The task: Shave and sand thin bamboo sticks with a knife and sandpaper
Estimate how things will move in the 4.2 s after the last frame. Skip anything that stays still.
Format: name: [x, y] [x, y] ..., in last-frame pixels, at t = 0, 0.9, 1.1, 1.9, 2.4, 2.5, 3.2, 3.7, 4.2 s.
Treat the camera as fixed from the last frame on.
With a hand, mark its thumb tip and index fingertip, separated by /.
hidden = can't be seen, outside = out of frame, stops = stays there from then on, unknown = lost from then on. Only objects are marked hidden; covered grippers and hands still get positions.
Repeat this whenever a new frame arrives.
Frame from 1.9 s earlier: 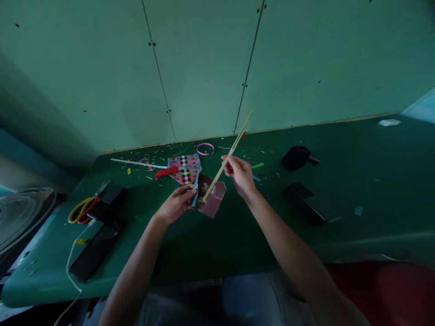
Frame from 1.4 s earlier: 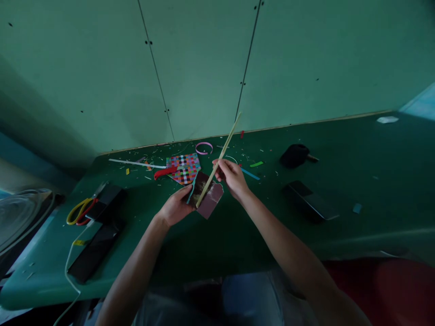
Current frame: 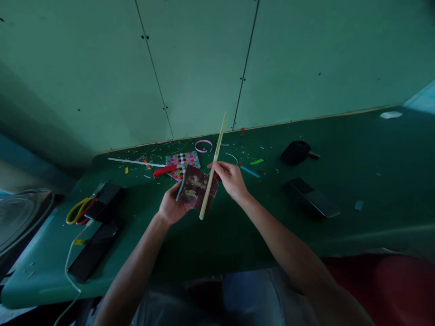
thin pale bamboo stick: [214, 167] [208, 164] [209, 166] [210, 168] [216, 165] [215, 166] [239, 152] [214, 168] [202, 177]
folded maroon and teal sandpaper: [198, 188] [202, 205] [201, 207] [204, 205] [206, 204] [205, 204] [198, 198] [184, 191] [188, 193]
left hand: [183, 182]/[191, 181] [196, 188]/[210, 194] [198, 187]/[207, 193] [204, 188]/[206, 194] [206, 190]/[208, 196] [207, 191]/[208, 197] [196, 185]/[196, 191] [182, 176]/[189, 180] [186, 178]/[194, 180]
right hand: [212, 163]/[207, 169] [206, 168]/[206, 179] [206, 168]/[205, 181] [206, 167]/[206, 180] [212, 162]/[212, 172] [214, 160]/[214, 170] [236, 146]/[236, 156] [210, 164]/[212, 173] [193, 180]/[199, 183]

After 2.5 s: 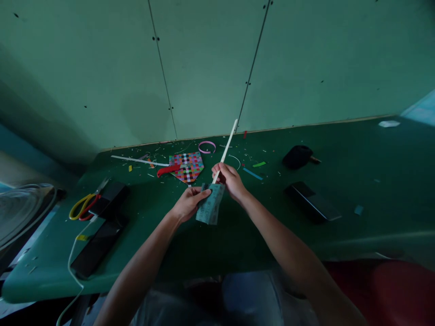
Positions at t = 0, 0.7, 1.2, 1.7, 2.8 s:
thin pale bamboo stick: [221, 167] [243, 153] [219, 169] [207, 177] [204, 185]
folded maroon and teal sandpaper: [210, 204] [202, 198] [188, 190] [192, 192] [183, 204]
left hand: [212, 191]/[213, 197] [201, 185]/[201, 190] [187, 175]/[194, 179] [191, 178]/[199, 180] [170, 200]/[177, 197]
right hand: [219, 161]/[219, 171] [241, 148]/[240, 157] [215, 165]/[216, 174] [198, 180]/[204, 183] [195, 191]/[198, 191]

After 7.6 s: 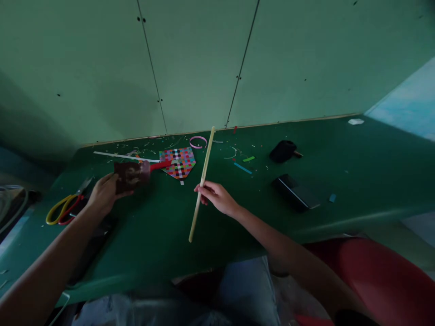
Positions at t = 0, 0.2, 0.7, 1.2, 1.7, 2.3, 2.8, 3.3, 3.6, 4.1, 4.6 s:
thin pale bamboo stick: [202, 184] [199, 178] [199, 170] [197, 167] [200, 167] [209, 171] [216, 183] [205, 178] [212, 179] [206, 172] [203, 170]
right hand: [199, 188]/[195, 192] [196, 182]/[192, 186] [197, 171]/[190, 173] [200, 172]/[200, 179] [195, 181]/[195, 184] [211, 162]/[210, 164] [236, 144]/[232, 146] [209, 163]/[206, 162] [227, 150]/[222, 152] [220, 155]/[210, 167] [199, 174]/[195, 175]

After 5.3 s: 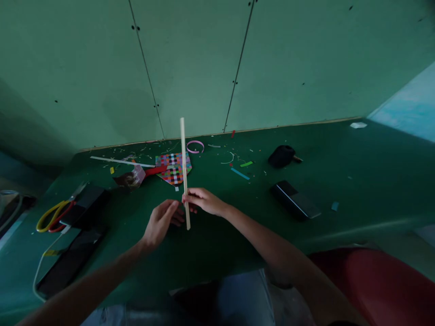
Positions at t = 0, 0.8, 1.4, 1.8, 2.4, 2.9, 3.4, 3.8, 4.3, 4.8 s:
thin pale bamboo stick: [185, 174] [172, 160] [173, 172] [195, 177] [198, 164] [205, 158] [222, 165] [194, 164] [184, 145] [162, 161]
left hand: [180, 200]/[184, 203] [178, 161]/[179, 166] [163, 166]/[159, 153] [172, 175]/[172, 173] [198, 184]/[200, 191] [200, 184]/[201, 193] [200, 189]/[201, 202] [170, 177]/[170, 176] [138, 160]/[140, 156] [179, 172]/[184, 180]
right hand: [181, 198]/[183, 204] [195, 177]/[195, 189] [193, 187]/[195, 192] [213, 177]/[224, 182] [196, 175]/[193, 179] [197, 175]/[193, 173] [235, 150]/[226, 153] [218, 161]/[217, 153] [207, 171]/[203, 174] [193, 184]/[192, 190]

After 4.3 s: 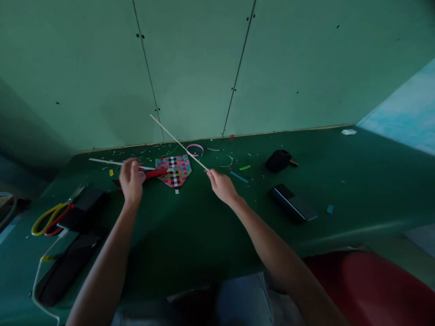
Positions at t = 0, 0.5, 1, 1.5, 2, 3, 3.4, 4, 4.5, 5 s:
thin pale bamboo stick: [184, 149] [163, 163] [167, 161] [191, 168] [237, 160] [197, 212] [206, 200] [211, 198] [208, 197] [208, 195]
red utility knife: [156, 172] [156, 172] [156, 172] [156, 172] [156, 172] [156, 172] [159, 170] [189, 183] [188, 189] [183, 188]
left hand: [139, 162]/[141, 158] [180, 175]/[184, 182] [179, 175]/[184, 180] [188, 178]/[189, 189] [194, 185]/[194, 197] [184, 177]/[188, 182] [160, 173]/[162, 166] [190, 186]/[187, 178] [193, 195]/[192, 193] [192, 195]/[191, 199]
right hand: [207, 174]/[203, 177] [193, 187]/[192, 193] [186, 191]/[186, 200] [195, 181]/[191, 180] [237, 154]/[232, 157] [185, 193]/[185, 188] [193, 182]/[191, 183] [198, 178]/[196, 175] [196, 181]/[191, 180] [195, 183]/[193, 184]

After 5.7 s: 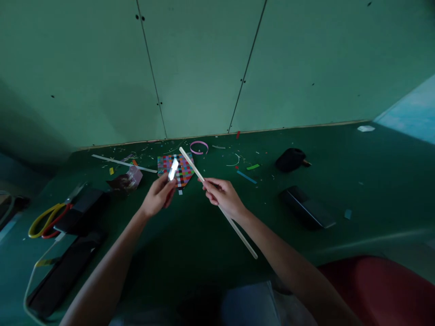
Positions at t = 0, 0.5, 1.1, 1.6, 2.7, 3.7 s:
thin pale bamboo stick: [217, 201] [212, 201] [211, 197] [212, 201] [207, 192] [210, 196]
red utility knife: [169, 182] [187, 198] [185, 196] [183, 193] [184, 193] [189, 197]
left hand: [176, 179]/[177, 184] [195, 193]/[196, 203] [194, 191]/[191, 204] [187, 185]/[186, 198] [192, 189]/[188, 201] [196, 191]/[195, 202]
right hand: [202, 184]/[196, 180] [199, 188]/[195, 190] [199, 187]/[198, 192] [199, 188]/[194, 187] [199, 188]/[205, 198] [201, 188]/[196, 189]

